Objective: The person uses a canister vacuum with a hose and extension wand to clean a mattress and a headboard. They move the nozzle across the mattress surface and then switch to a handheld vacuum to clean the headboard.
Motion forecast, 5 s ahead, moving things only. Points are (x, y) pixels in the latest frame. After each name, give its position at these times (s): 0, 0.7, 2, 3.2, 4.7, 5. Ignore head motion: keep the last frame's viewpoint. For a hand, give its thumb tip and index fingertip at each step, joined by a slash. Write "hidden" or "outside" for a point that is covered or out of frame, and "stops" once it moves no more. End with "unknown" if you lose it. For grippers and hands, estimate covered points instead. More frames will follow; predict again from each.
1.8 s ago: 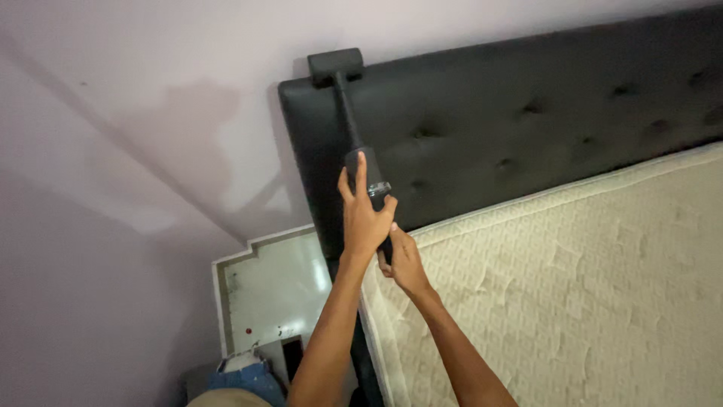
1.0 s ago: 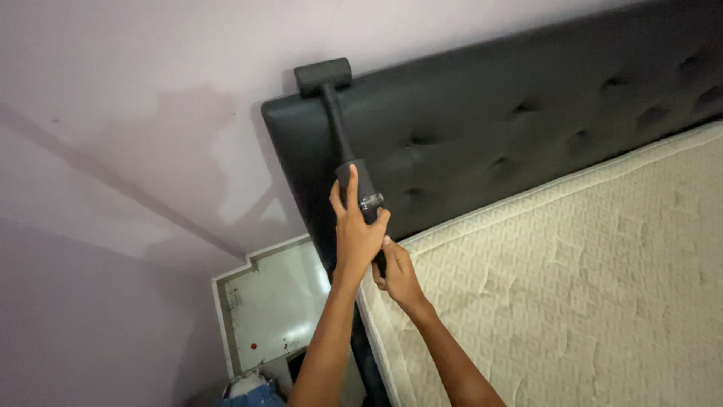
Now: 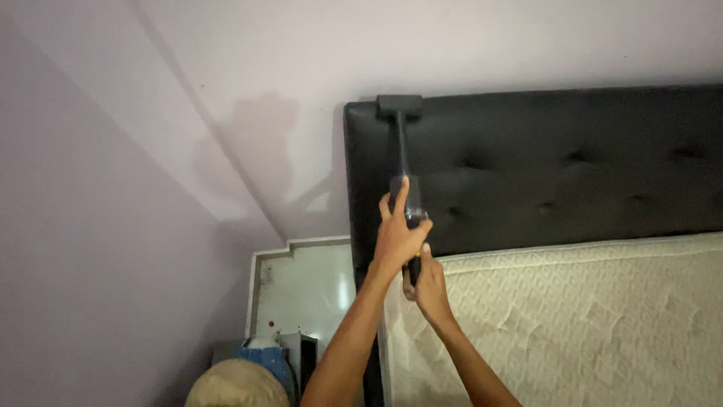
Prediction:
black handheld vacuum: (406, 188) (395, 194) (378, 119) (366, 137) (381, 156) (382, 157)
left hand: (428, 223)/(403, 179) (418, 227)/(390, 183) (393, 160)/(363, 135) (378, 202)/(362, 176) (396, 224)/(383, 195) (398, 224)/(382, 193)
right hand: (428, 247)/(406, 270) (418, 248)/(401, 270) (398, 174)/(385, 186) (363, 148)/(366, 117) (379, 161)/(381, 129) (381, 161)/(383, 131)

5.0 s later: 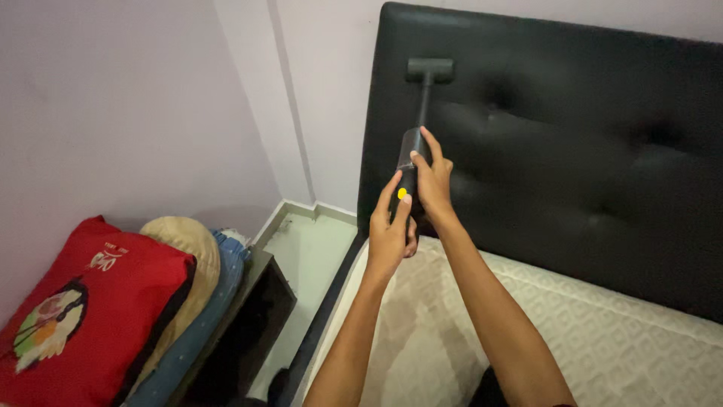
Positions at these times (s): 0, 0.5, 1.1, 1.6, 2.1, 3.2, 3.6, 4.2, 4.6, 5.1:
black handheld vacuum: (413, 145) (443, 122) (446, 118) (467, 139) (484, 113) (463, 143) (466, 133) (482, 101) (476, 109) (455, 146)
left hand: (408, 198)/(402, 172) (443, 185)/(435, 154) (447, 174)/(441, 148) (459, 201)/(456, 176) (487, 177)/(483, 148) (464, 189)/(461, 166) (467, 190)/(464, 167) (481, 156)/(478, 133) (476, 167)/(472, 145) (455, 194)/(451, 177)
right hand: (416, 156)/(425, 131) (440, 131)/(449, 107) (442, 126)/(454, 99) (460, 149)/(476, 123) (479, 122)/(492, 93) (459, 151)/(471, 129) (463, 143)/(474, 120) (476, 109)/(488, 84) (472, 118)/(485, 93) (452, 154)/(463, 134)

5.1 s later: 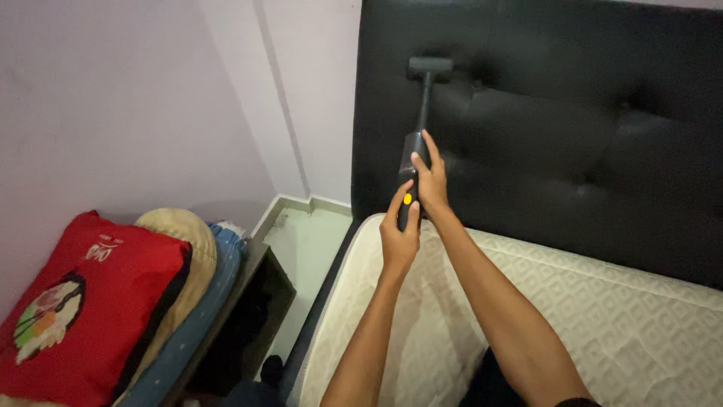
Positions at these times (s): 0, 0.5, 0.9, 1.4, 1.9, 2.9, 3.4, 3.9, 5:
black handheld vacuum: (415, 147) (401, 142) (386, 112) (381, 167) (457, 187) (446, 149) (442, 128) (436, 115) (434, 120)
left hand: (417, 203)/(412, 183) (409, 206)/(403, 179) (387, 186)/(387, 157) (380, 236)/(379, 210) (468, 317)/(470, 264) (451, 248)/(462, 233) (448, 217)/(456, 206) (437, 193)/(447, 183) (435, 197)/(449, 188)
right hand: (415, 155)/(425, 131) (404, 153)/(412, 121) (388, 121)/(396, 90) (384, 170)/(393, 144) (460, 172)/(470, 136) (444, 144)/(460, 110) (445, 127)/(459, 95) (437, 117)/(451, 87) (439, 120)/(454, 93)

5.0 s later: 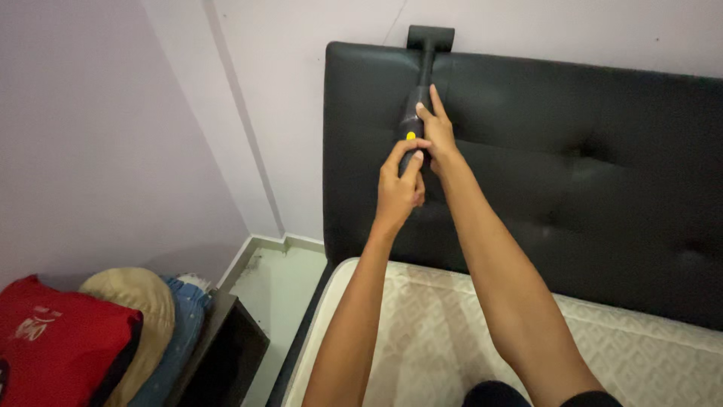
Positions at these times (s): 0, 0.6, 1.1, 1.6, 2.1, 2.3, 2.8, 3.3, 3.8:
black handheld vacuum: (417, 104) (419, 118) (418, 131) (405, 102) (406, 110) (410, 116) (408, 93) (414, 110) (419, 113)
left hand: (421, 153)/(431, 146) (422, 165)/(432, 159) (430, 188)/(419, 153) (394, 143)/(412, 139) (398, 154)/(416, 152) (405, 164)/(423, 160) (403, 141)/(418, 139) (408, 157)/(424, 156) (412, 153)/(427, 152)
right hand: (420, 108)/(430, 89) (421, 119)/(432, 99) (424, 129)/(432, 110) (409, 101)/(418, 79) (410, 108)/(419, 87) (412, 115)/(420, 94) (414, 91)/(422, 69) (417, 108)/(425, 88) (422, 111)/(430, 93)

